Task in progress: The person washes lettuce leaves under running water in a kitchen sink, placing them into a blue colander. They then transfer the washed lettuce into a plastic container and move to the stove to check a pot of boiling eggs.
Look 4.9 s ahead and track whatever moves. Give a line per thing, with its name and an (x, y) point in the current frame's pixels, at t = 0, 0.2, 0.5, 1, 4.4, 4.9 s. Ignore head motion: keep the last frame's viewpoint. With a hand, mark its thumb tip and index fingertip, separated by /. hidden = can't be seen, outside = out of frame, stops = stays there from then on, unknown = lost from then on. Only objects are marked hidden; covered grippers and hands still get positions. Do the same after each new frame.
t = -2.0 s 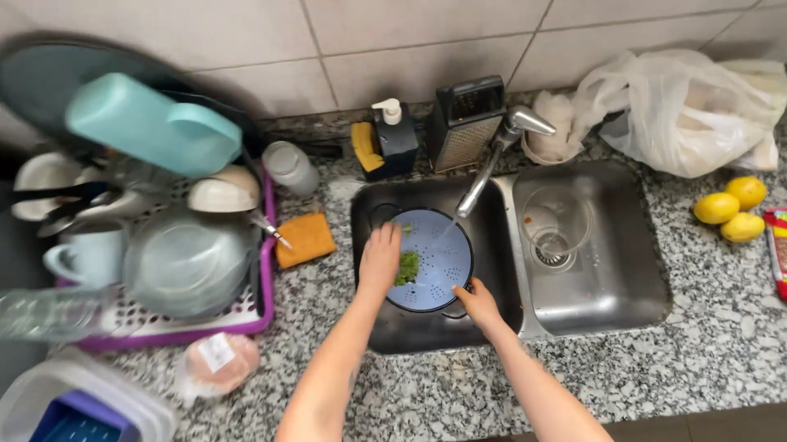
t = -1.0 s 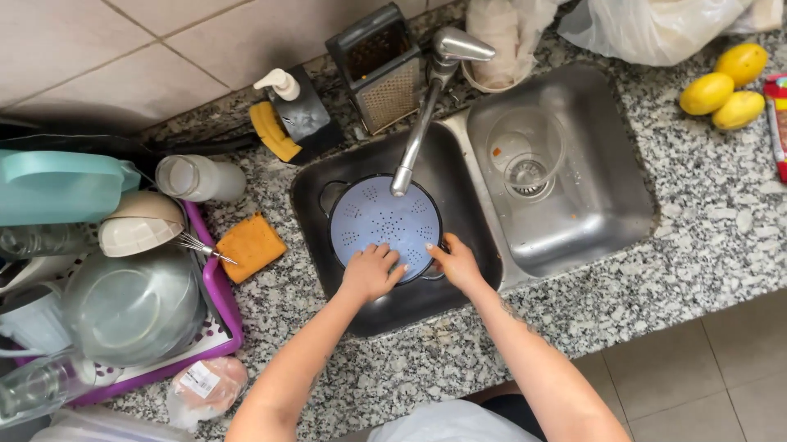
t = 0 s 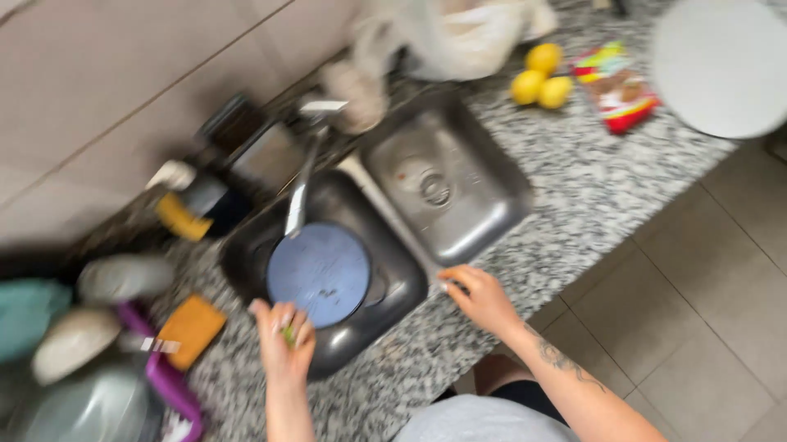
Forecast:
green lettuce scraps: (289, 334) (326, 332) hidden hidden hidden hidden
left hand: (255, 306)/(277, 334) (301, 295)/(320, 318) unknown
right hand: (448, 289)/(439, 279) (522, 291)/(510, 283) (719, 306)/(704, 300) outside outside outside

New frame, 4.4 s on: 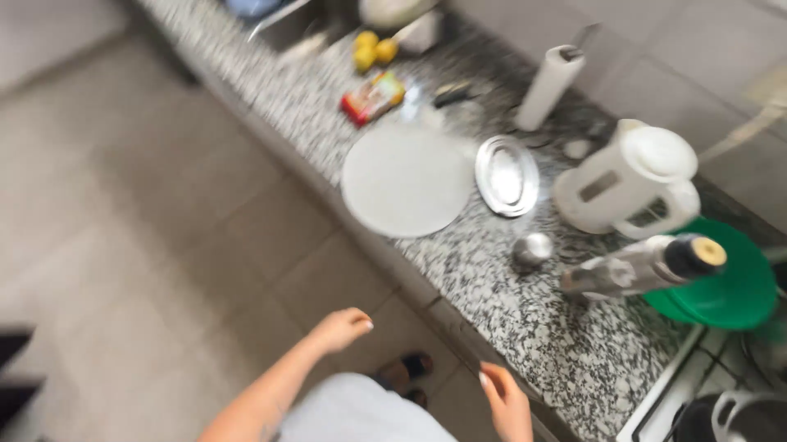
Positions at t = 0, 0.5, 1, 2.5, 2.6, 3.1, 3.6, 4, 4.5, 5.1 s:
orange cloth: hidden outside outside outside (228, 1) (240, 226) (474, 427) outside outside outside
two-handled pot of eggs: (742, 420) (742, 420) (742, 420) (742, 420) (742, 420) (742, 420) (742, 420) (742, 420) (742, 420) (756, 439)
right hand: (484, 379)/(481, 367) (307, 248)/(304, 247) (231, 110)/(225, 110) outside (243, 23)/(252, 27) (244, 291)/(251, 291) outside outside outside outside

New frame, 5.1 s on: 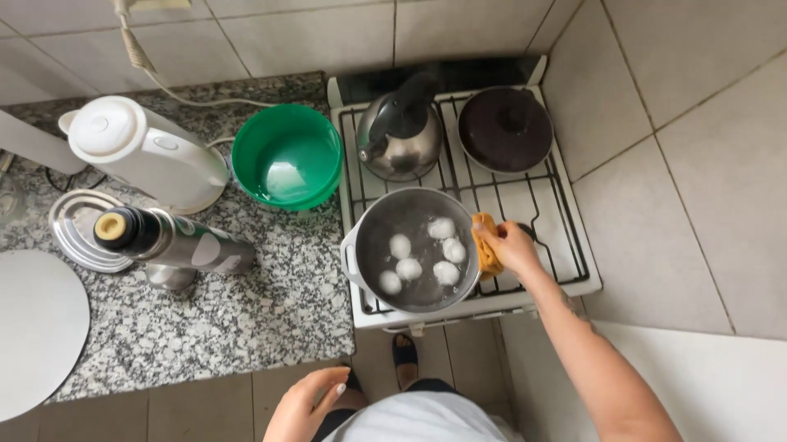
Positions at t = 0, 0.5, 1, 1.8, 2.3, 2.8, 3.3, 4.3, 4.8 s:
orange cloth: (486, 244) (484, 240) (482, 241) (485, 287) (494, 284) (512, 296) (586, 343) (612, 338) (557, 368)
left hand: (341, 384)/(350, 370) (346, 396)/(354, 383) (343, 366)/(352, 359) (332, 256)/(332, 253) (367, 278)/(366, 269) (509, 310)/(500, 305) (513, 316)/(537, 302) (554, 359)/(554, 357) (534, 376)/(542, 341)
right hand: (474, 223)/(489, 239) (475, 225)/(503, 226) (468, 235)/(474, 230) (477, 269)/(481, 263) (512, 265)/(501, 270) (520, 316)/(523, 313) (669, 338)/(656, 330) (678, 344)/(667, 350) (582, 353)/(597, 349)

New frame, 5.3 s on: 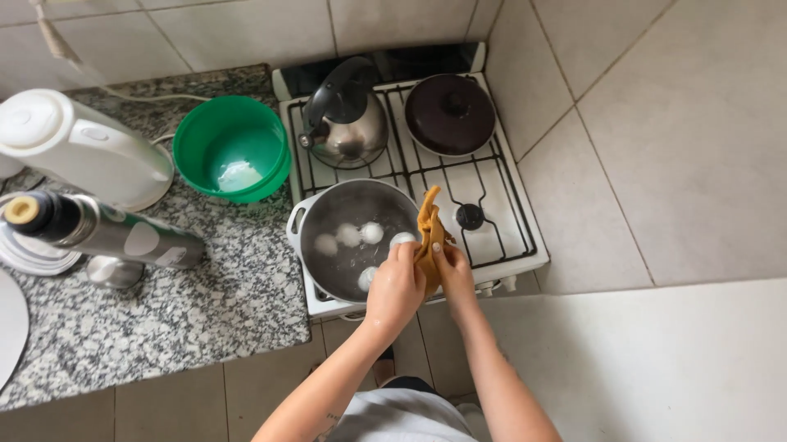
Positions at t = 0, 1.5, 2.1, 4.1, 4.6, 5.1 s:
orange cloth: (429, 241) (420, 278) (436, 263) (49, 437) outside outside
two-handled pot of eggs: (360, 239) (364, 245) (359, 248) outside outside outside
left hand: (416, 271)/(417, 250) (379, 335)/(358, 319) (422, 272)/(416, 268) outside unknown
right hand: (429, 235)/(440, 244) (428, 257)/(423, 255) (425, 261)/(433, 268) (23, 417)/(33, 404) outside outside

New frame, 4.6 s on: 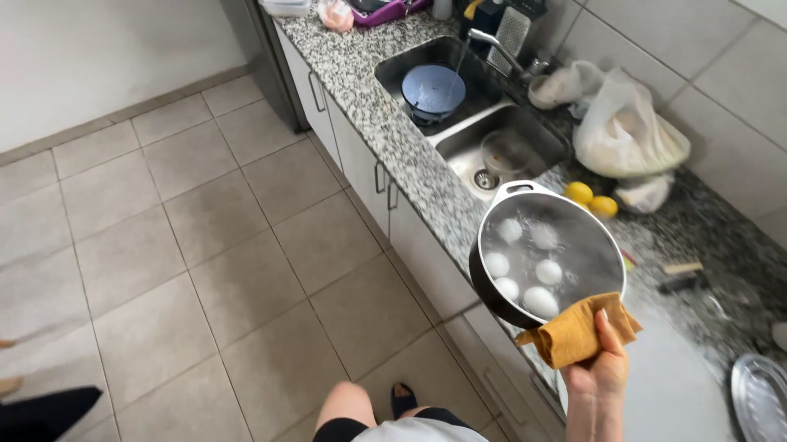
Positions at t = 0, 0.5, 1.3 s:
orange cloth: (578, 331) (477, 164) (441, 81)
two-handled pot of eggs: (548, 259) (469, 124) (444, 69)
right hand: (601, 314)/(601, 309) (489, 150)/(496, 152) (452, 69)/(460, 81)

